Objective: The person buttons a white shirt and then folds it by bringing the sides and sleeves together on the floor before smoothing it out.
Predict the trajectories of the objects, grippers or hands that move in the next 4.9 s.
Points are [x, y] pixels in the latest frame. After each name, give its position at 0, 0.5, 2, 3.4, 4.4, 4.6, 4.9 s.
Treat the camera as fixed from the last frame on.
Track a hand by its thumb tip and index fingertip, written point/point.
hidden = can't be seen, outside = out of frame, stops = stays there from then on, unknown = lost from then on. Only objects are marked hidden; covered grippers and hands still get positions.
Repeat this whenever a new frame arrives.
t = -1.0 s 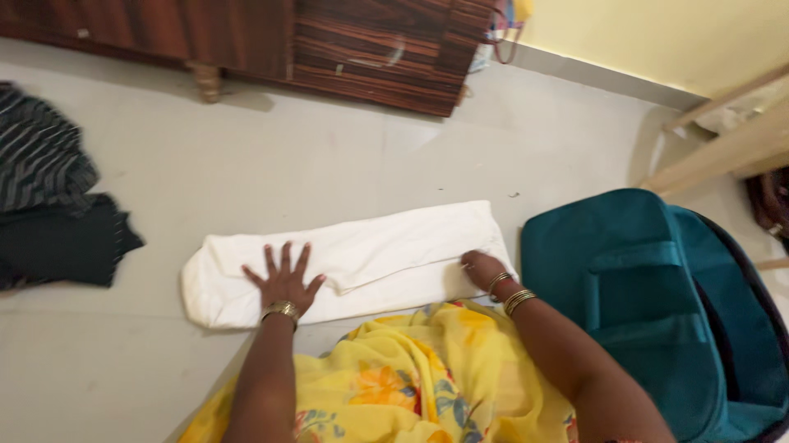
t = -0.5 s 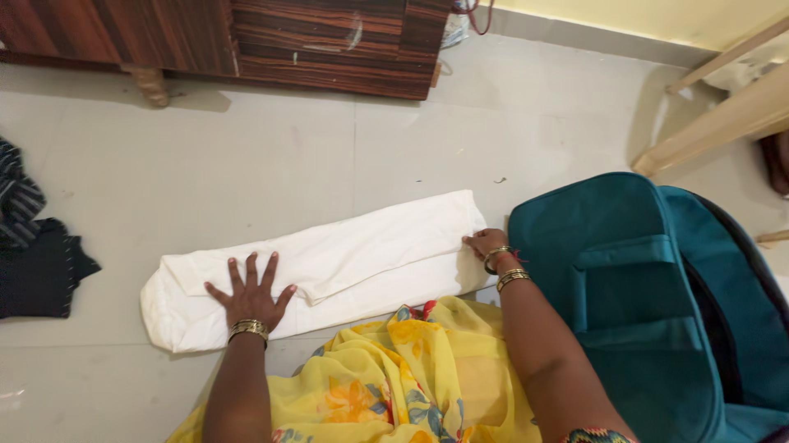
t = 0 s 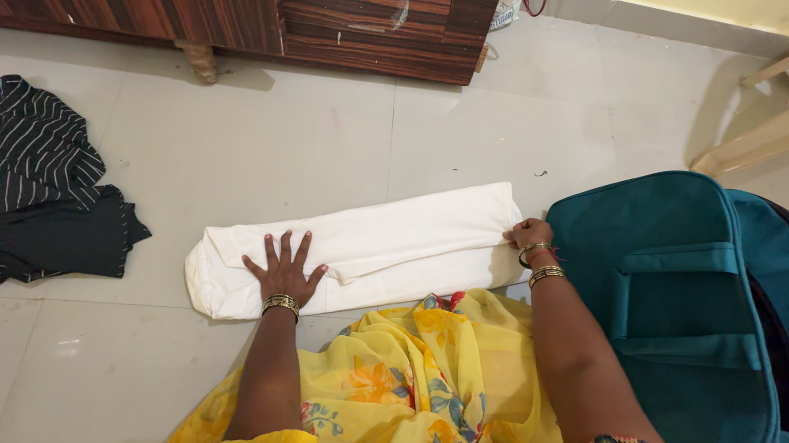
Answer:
white shirt: [357, 253] [354, 255] [378, 267] [383, 264] [370, 258] stops
left hand: [326, 267]/[307, 234] [326, 268]/[307, 234] [329, 276]/[308, 242] [226, 308]/[228, 309] [282, 234]/[245, 211] [286, 234]/[242, 210] [289, 235]/[235, 208]
right hand: [505, 233]/[513, 233] [506, 228]/[521, 225] [362, 261]/[371, 226] [363, 257]/[373, 224] [358, 248]/[373, 216] stops

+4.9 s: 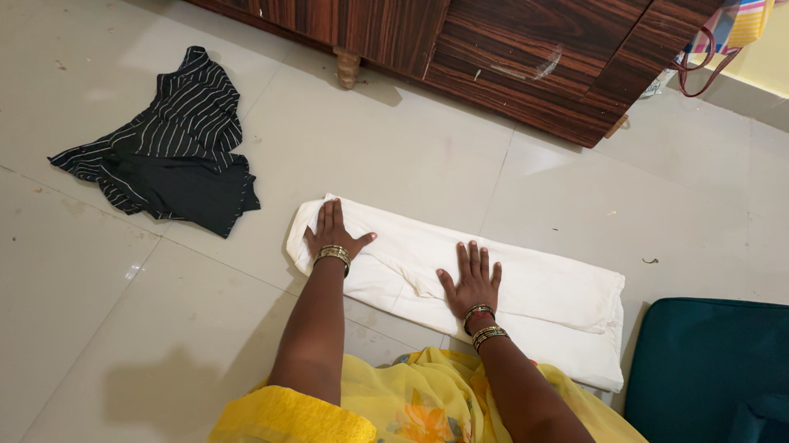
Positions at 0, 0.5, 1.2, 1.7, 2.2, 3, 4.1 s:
white shirt: [451, 285] [451, 284] [453, 284] [447, 278] [442, 266] [441, 258] [447, 260]
left hand: [376, 238]/[335, 199] [377, 238]/[333, 197] [375, 236]/[335, 194] [379, 237]/[340, 193] [376, 233]/[335, 191] [371, 231]/[330, 191] [461, 251]/[445, 213]
right hand: [440, 272]/[462, 244] [440, 271]/[462, 244] [439, 270]/[461, 243] [512, 279]/[539, 255] [557, 267]/[593, 248] [571, 257]/[611, 240] [567, 254]/[607, 239]

